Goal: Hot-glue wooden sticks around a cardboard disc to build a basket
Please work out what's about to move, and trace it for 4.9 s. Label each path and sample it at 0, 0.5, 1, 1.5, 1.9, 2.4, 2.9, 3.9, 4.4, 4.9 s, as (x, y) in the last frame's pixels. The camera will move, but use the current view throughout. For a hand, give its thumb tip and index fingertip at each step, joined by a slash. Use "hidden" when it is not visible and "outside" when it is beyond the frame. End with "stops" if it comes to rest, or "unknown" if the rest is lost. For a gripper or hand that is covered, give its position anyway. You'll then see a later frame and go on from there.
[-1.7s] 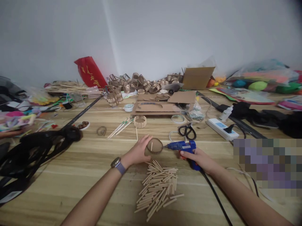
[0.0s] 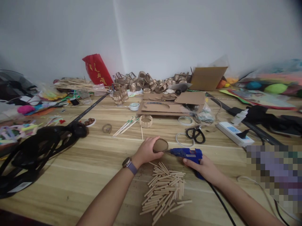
blue hot glue gun: (192, 155) (190, 156) (190, 156) (189, 156) (189, 156) (189, 156) (189, 156) (204, 149) stops
right hand: (182, 159)/(180, 159) (181, 160)/(177, 157) (180, 160)/(176, 157) (180, 160)/(176, 156) (180, 160)/(177, 157) (180, 160)/(177, 156) (180, 160)/(177, 157) (197, 146)/(197, 148) (177, 148)/(176, 149) (156, 147)/(153, 149)

